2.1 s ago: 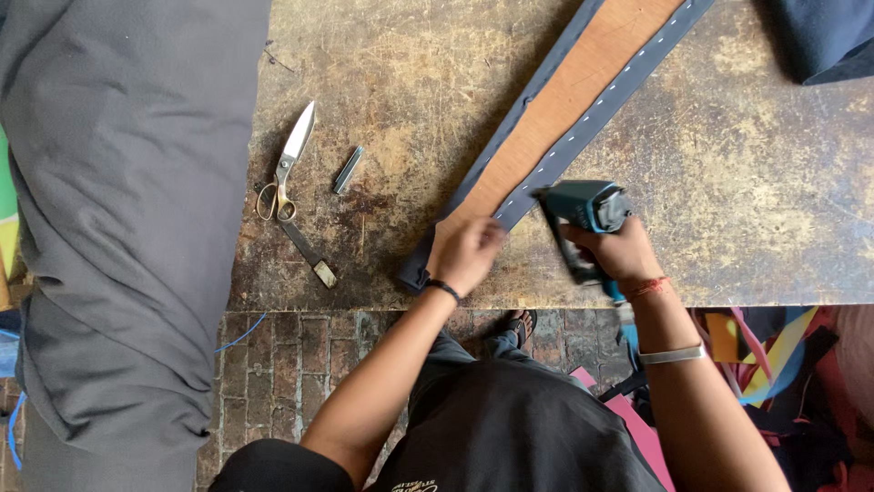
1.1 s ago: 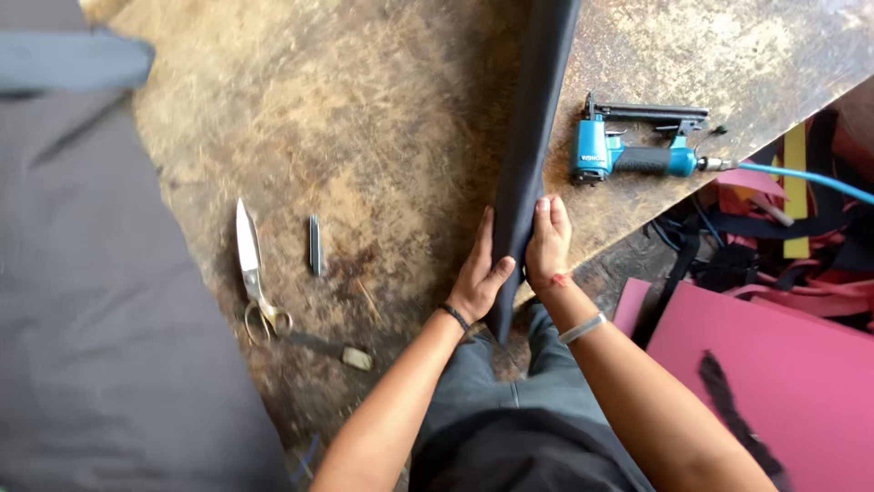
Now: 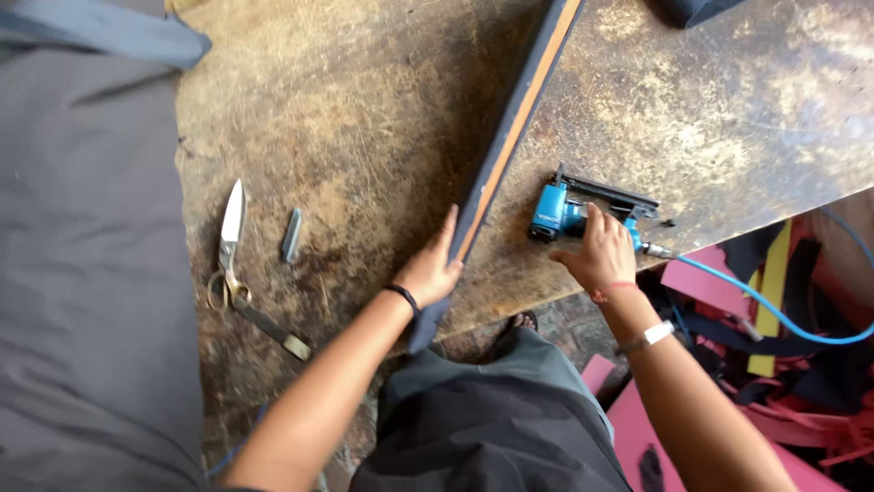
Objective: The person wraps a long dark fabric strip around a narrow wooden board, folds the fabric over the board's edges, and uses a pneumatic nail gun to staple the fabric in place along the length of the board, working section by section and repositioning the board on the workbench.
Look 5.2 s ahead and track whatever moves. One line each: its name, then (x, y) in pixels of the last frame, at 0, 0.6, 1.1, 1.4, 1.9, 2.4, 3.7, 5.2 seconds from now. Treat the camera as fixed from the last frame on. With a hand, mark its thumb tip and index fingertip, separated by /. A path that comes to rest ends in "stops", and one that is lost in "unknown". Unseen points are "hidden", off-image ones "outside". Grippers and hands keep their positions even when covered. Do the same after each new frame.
blue pneumatic staple gun: (587, 216) (523, 225) (502, 262) (512, 254) (560, 243) (560, 243) (475, 289) (445, 355)
tapered board with stapled dark fabric: (511, 123) (502, 148) (497, 156) (496, 161) (497, 193) (480, 202) (480, 172) (461, 211)
left hand: (462, 263)/(452, 203) (456, 259)/(452, 198) (453, 264)/(450, 195) (451, 269)/(447, 201) (476, 267)/(463, 218) (427, 281)/(439, 251) (427, 303)/(421, 245) (417, 339)/(400, 284)
right hand: (552, 248)/(582, 204) (509, 243)/(529, 231) (496, 276)/(507, 254) (519, 267)/(523, 245) (478, 280)/(464, 290) (468, 272)/(456, 279) (474, 295)/(497, 286) (474, 337)/(504, 332)

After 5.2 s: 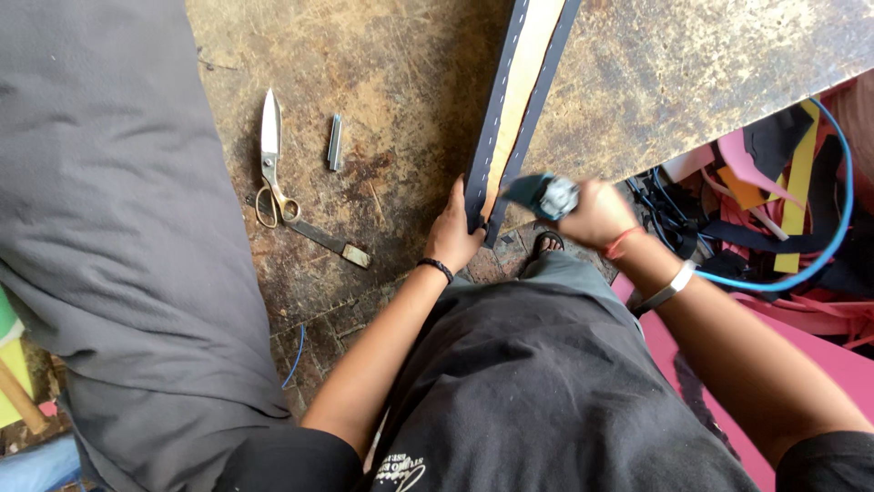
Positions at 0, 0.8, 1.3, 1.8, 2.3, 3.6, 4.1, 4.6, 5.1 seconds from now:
blue pneumatic staple gun: (549, 198) outside stops
tapered board with stapled dark fabric: (522, 82) outside (591, 11) outside (285, 148) outside outside outside outside
left hand: (480, 229)/(458, 173) (464, 208)/(426, 153) (483, 178)/(445, 161) (405, 219)/(418, 246) (447, 305)/(417, 351) outside outside outside outside
right hand: (542, 216)/(570, 209) (586, 93)/(585, 77) (570, 48)/(549, 78) outside (370, 186)/(338, 222) outside outside outside outside

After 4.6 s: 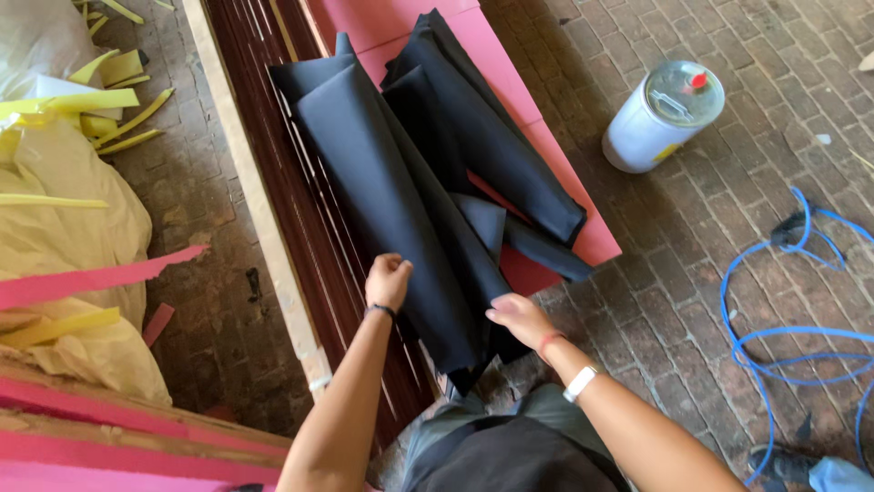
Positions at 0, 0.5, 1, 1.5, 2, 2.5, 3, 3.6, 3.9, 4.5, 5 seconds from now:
tapered board with stapled dark fabric: (389, 219) (365, 214) (365, 214) (365, 214) (365, 214) (365, 214) (365, 214) hidden hidden hidden hidden
tapered board with loose dark fabric: (492, 130) (492, 130) (476, 154) (468, 148) (507, 174) (608, 258) outside outside outside outside outside
left hand: (406, 263)/(393, 259) (459, 238)/(447, 236) (502, 239)/(494, 239) (501, 273)/(491, 276) (524, 255)/(516, 256) (602, 246)/(595, 246) outside outside outside outside outside
right hand: (492, 315)/(495, 304) (552, 222)/(557, 215) (534, 207)/(555, 185) (541, 209)/(545, 209) (603, 238)/(600, 257) (682, 438)/(677, 436) outside outside outside outside outside

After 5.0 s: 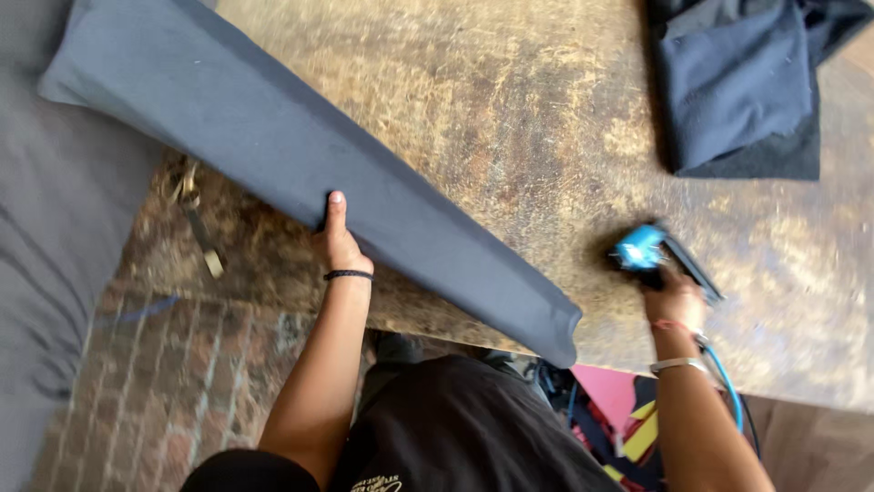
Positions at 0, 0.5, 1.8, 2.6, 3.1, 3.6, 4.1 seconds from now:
blue pneumatic staple gun: (661, 265) (718, 262) stops
tapered board with loose dark fabric: (335, 171) (390, 253) (407, 278) (413, 266) (415, 261) (397, 268) (388, 270)
left hand: (336, 194)/(327, 191) (367, 257)/(352, 265) (382, 310)/(372, 307) (334, 310)/(333, 309) (201, 303)/(213, 303) (220, 302)/(225, 313) (227, 267)/(227, 279)
right hand: (634, 279)/(656, 256) (644, 242)/(633, 262) (625, 257)/(631, 258) (611, 256)/(608, 241) (395, 270)/(389, 241) (356, 269)/(378, 227) (353, 275)/(374, 228)

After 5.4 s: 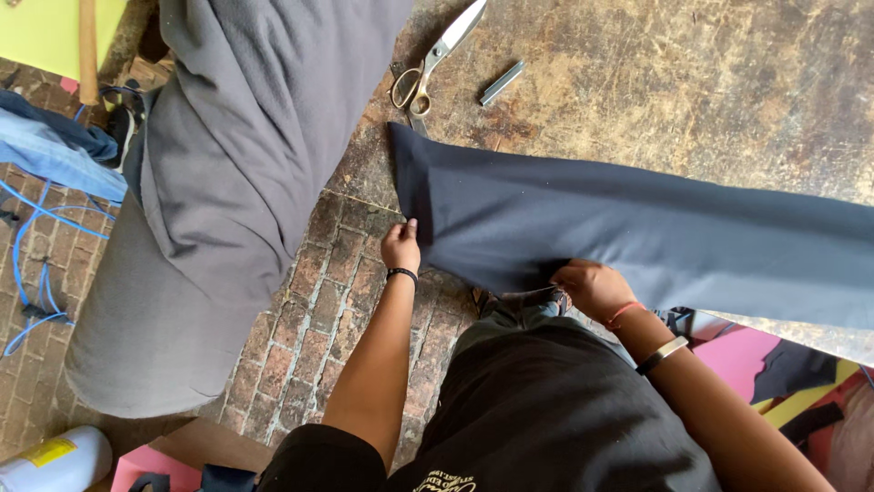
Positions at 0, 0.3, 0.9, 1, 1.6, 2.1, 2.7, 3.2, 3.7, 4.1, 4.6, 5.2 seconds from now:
tapered board with loose dark fabric: (635, 235) (637, 239) (632, 255) (626, 248) (645, 247) (650, 229) (653, 233) (719, 209) (677, 248) (625, 248) (658, 243) (681, 237)
left hand: (415, 209)/(411, 223) (413, 210)/(396, 204) (643, 309)/(670, 268) (658, 313)/(669, 275) (731, 304)/(732, 259) (584, 217)/(563, 182) (453, 181)/(389, 183) (424, 145)/(445, 120) (453, 187)/(446, 173) (531, 143)/(526, 117) (873, 264)/(863, 250) (849, 250)/(819, 250)
right hand: (563, 284)/(554, 280) (559, 289)/(552, 287) (643, 274)/(670, 238) (674, 260)/(705, 226) (811, 256)/(858, 237) (727, 236)/(745, 208) (838, 233)/outside outside outside outside outside outside

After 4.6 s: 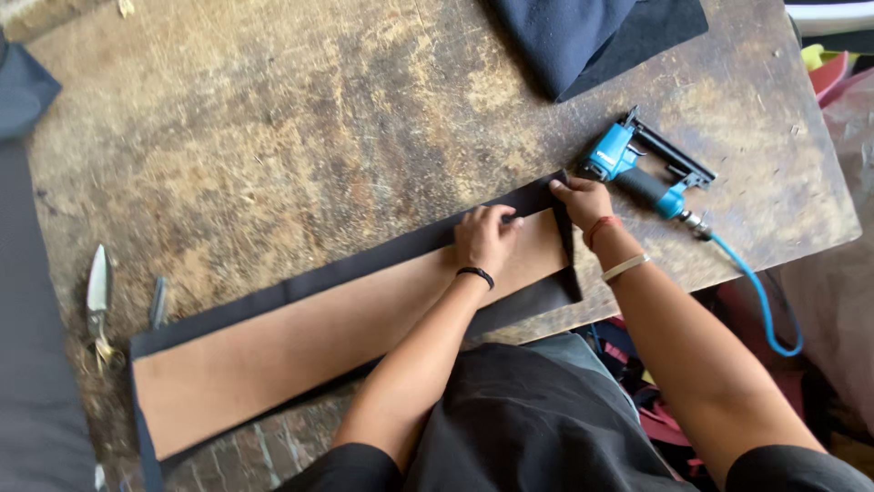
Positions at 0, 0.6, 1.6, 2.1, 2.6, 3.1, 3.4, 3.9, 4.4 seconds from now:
blue pneumatic staple gun: (645, 169) (645, 169) (645, 169) (629, 150) (611, 189) (589, 211) (645, 160) (650, 166) (650, 166)
left hand: (521, 226)/(512, 217) (507, 220)/(496, 227) (524, 236)/(541, 215) (531, 246)/(537, 234) (534, 245)/(535, 241) (533, 246)/(534, 245) (528, 240)/(530, 244) (539, 219)/(507, 203) (536, 218)/(500, 198)
right hand: (547, 175)/(551, 181) (543, 186)/(541, 191) (551, 239)/(548, 230) (603, 187)/(629, 136) (602, 214)/(621, 194) (592, 234)/(617, 223) (632, 190)/(643, 146) (548, 212)/(549, 225) (553, 224)/(567, 226)

